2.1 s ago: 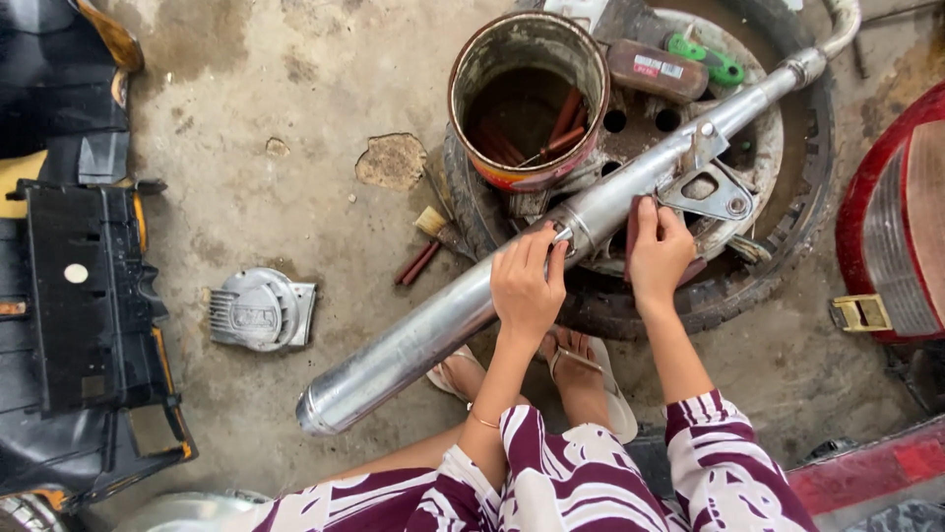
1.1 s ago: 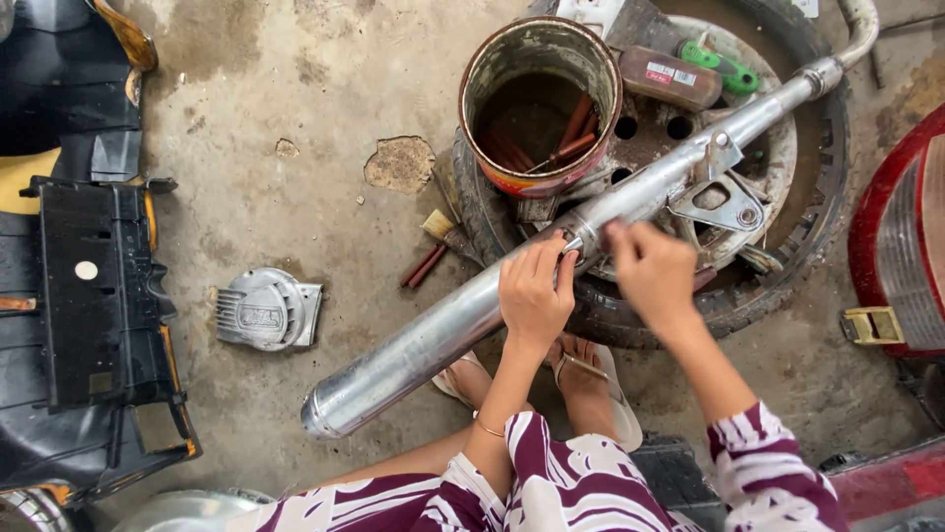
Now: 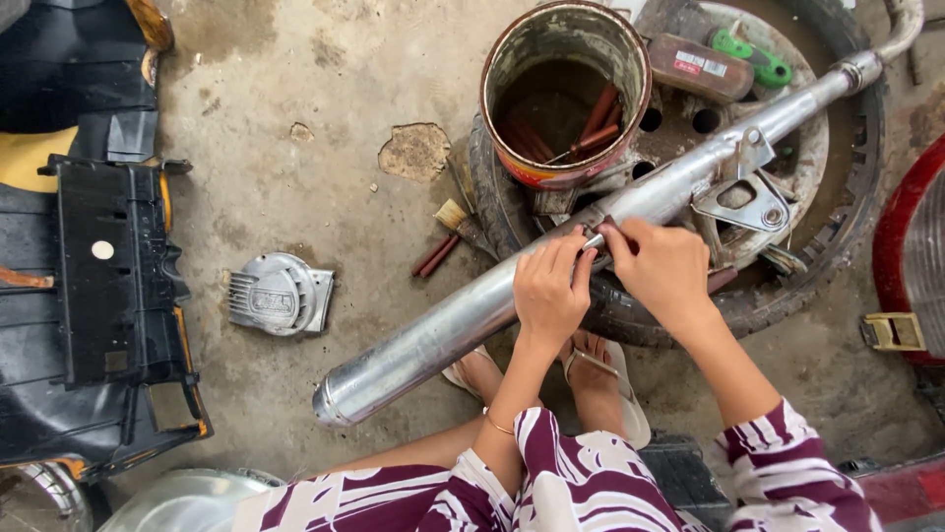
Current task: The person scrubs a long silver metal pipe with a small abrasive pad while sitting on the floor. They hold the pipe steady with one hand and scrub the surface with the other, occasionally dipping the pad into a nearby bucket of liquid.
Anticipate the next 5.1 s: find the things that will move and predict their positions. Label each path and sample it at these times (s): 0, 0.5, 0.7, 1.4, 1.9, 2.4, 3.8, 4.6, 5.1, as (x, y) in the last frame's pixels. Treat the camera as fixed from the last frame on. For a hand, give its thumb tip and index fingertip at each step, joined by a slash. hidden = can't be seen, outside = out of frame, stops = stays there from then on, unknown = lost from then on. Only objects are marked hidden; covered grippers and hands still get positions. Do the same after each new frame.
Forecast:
silver metal exhaust pipe: (594, 228) (591, 226) (592, 228) (591, 228) (590, 223) (589, 220) (590, 227) (594, 228) (604, 244)
folded maroon abrasive pad: (610, 229) (610, 230) (636, 205) (628, 220) (613, 240) (598, 251) (662, 251) (770, 216) (855, 261)
left hand: (598, 248)/(586, 243) (594, 246)/(582, 241) (592, 245)/(581, 241) (585, 235)/(574, 233) (576, 222)/(566, 220) (570, 213)/(561, 210) (584, 225)/(564, 218) (581, 230)/(570, 217) (590, 250)/(582, 235)
right hand: (605, 236)/(626, 250) (604, 230)/(623, 255) (630, 207)/(648, 234) (619, 218)/(637, 248) (606, 232)/(622, 262) (586, 249)/(608, 274) (695, 218)/(677, 241) (783, 178)/(783, 227) (884, 249)/(875, 272)

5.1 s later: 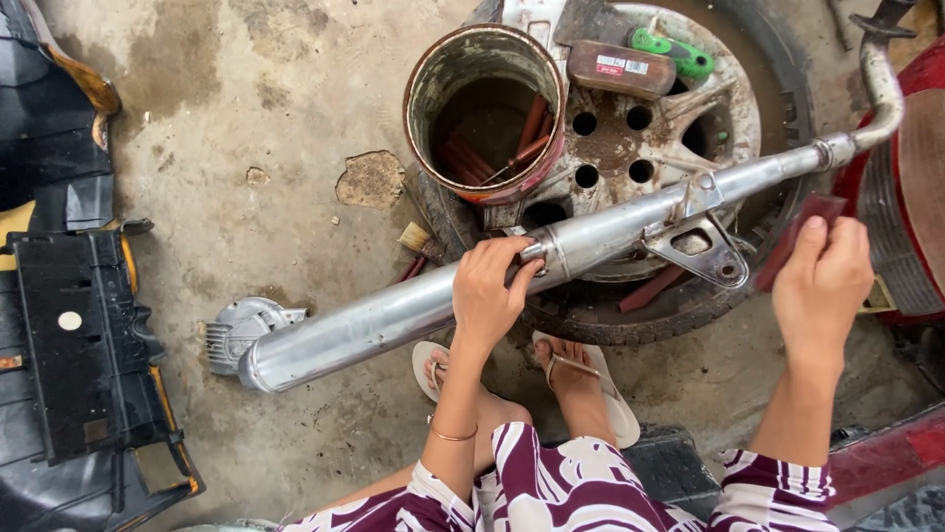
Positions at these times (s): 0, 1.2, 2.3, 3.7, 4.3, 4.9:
folded maroon abrasive pad: (797, 236) (603, 232) (571, 251) (540, 264) (561, 234) (604, 226)
left hand: (538, 260)/(528, 247) (530, 226)/(509, 210) stops
right hand: (821, 222)/(818, 245) (604, 230)/(619, 241) (577, 253)/(587, 267) (558, 287)/(538, 273) (584, 254)/(568, 238) (618, 248)/(604, 227)

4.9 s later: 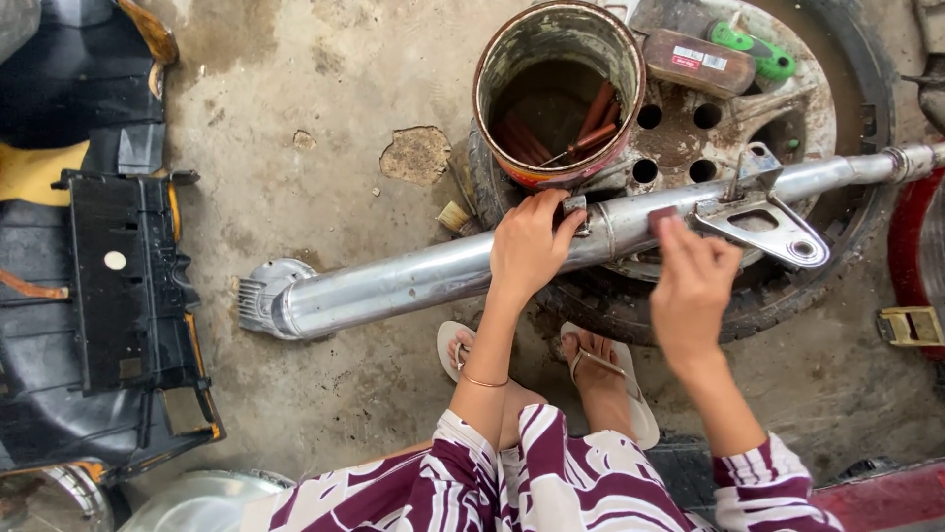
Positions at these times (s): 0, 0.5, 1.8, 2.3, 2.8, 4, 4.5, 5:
folded maroon abrasive pad: (661, 220) (636, 219) (598, 241) (598, 247) (597, 250) (606, 253) (635, 239) (661, 221)
left hand: (584, 213)/(564, 197) (584, 213)/(565, 197) (583, 214)/(564, 198) (585, 219)/(566, 202) (585, 221)/(567, 207) (595, 249)/(579, 235) (596, 253)/(582, 237) (595, 245)/(578, 230)
right hand: (673, 244)/(662, 221) (650, 244)/(637, 220) (627, 268)/(603, 249) (627, 273)/(597, 255) (624, 279)/(595, 258) (629, 289)/(608, 264) (661, 272)/(643, 247) (679, 246)/(663, 221)

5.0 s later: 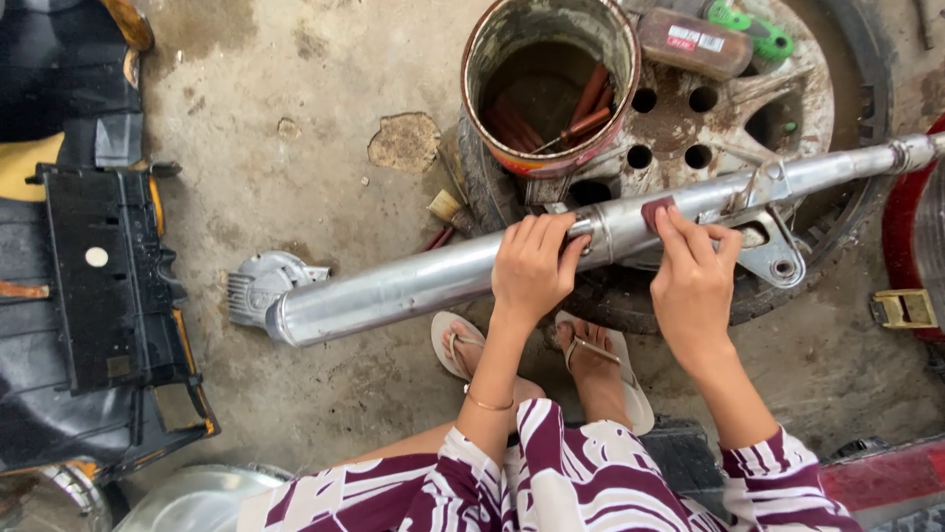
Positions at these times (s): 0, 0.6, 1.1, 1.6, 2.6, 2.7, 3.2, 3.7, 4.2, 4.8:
silver metal exhaust pipe: (592, 236) (592, 230) (589, 220) stops
folded maroon abrasive pad: (657, 211) (649, 217) (610, 218) (580, 242) (608, 238) (649, 223) (657, 220) (674, 218) (591, 243) (607, 234)
left hand: (590, 237)/(573, 222) (584, 222)/(565, 207) (577, 201)/(555, 186) (577, 200)/(554, 186) (574, 193)/(550, 180) (575, 195)/(549, 181) (574, 193)/(549, 181) (574, 194)/(550, 182) (573, 194)/(548, 182) (578, 203)/(553, 187)
right hand: (675, 237)/(660, 212) (660, 244)/(648, 219) (634, 245)/(613, 225) (605, 269)/(582, 252) (621, 263)/(606, 246) (664, 247)/(648, 227) (672, 245)/(656, 228) (680, 240)/(673, 218) (614, 262)/(594, 249) (627, 262)/(604, 242)

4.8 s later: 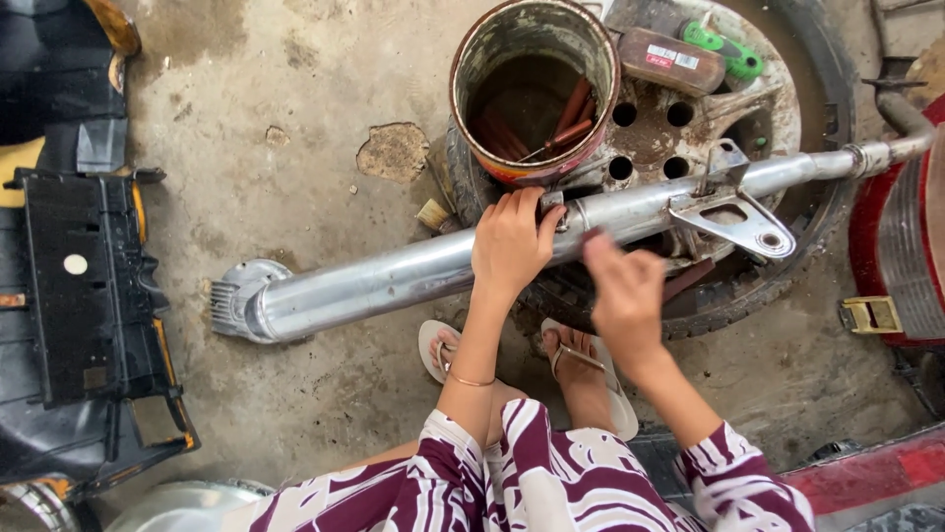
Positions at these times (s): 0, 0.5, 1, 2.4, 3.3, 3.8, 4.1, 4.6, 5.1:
silver metal exhaust pipe: (576, 226) (576, 228) (575, 230) (578, 242) stops
folded maroon abrasive pad: (592, 239) (613, 222) (578, 246) (591, 247) (596, 239) (685, 291) (619, 279) (607, 268) (597, 261)
left hand: (564, 209)/(539, 194) (566, 216)/(541, 200) (567, 221)/(544, 206) (577, 259)/(562, 248) (575, 265)/(565, 255) (571, 260)/(561, 253) (573, 263)/(561, 252) stops
right hand: (611, 266)/(589, 247) (631, 247)/(615, 223) (609, 271)/(582, 256) (613, 282)/(589, 259) (614, 268)/(595, 243) (693, 287)/(685, 272) (608, 281)/(628, 271) (598, 271)/(615, 278) (592, 264)/(607, 275)

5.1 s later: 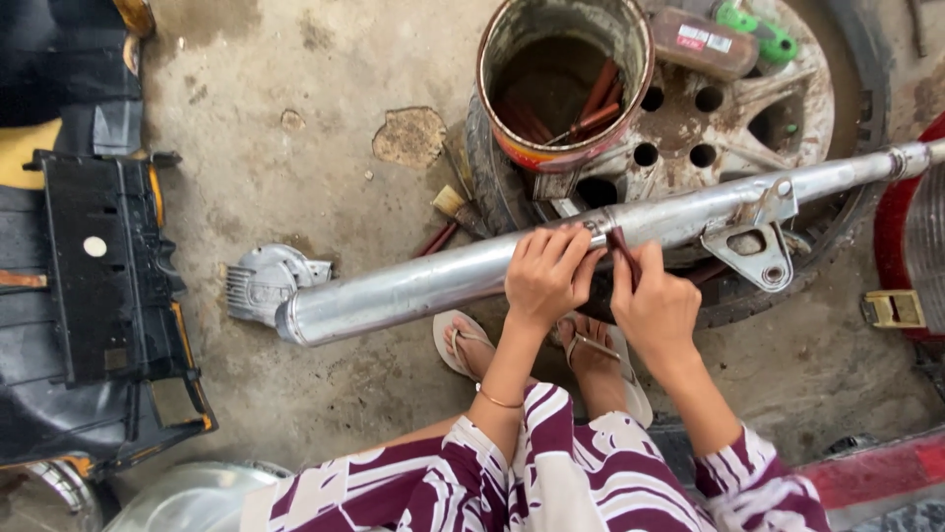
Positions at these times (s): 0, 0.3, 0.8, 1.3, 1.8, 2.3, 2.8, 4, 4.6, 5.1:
silver metal exhaust pipe: (602, 235) (601, 237) (603, 241) (607, 242) (602, 245) (605, 246) (605, 246) (593, 250) stops
folded maroon abrasive pad: (623, 251) (617, 236) (622, 255) (622, 252) (616, 224) (623, 231) (629, 225) (615, 202) (627, 229) (633, 257)
right hand: (617, 255)/(633, 266) (613, 242)/(631, 252) (620, 267)/(638, 270) (620, 269)/(639, 264) (613, 238)/(634, 241) (619, 245)/(639, 247) (625, 224)/(641, 237) (612, 204)/(628, 219) (616, 206)/(641, 219) (622, 231)/(643, 242)

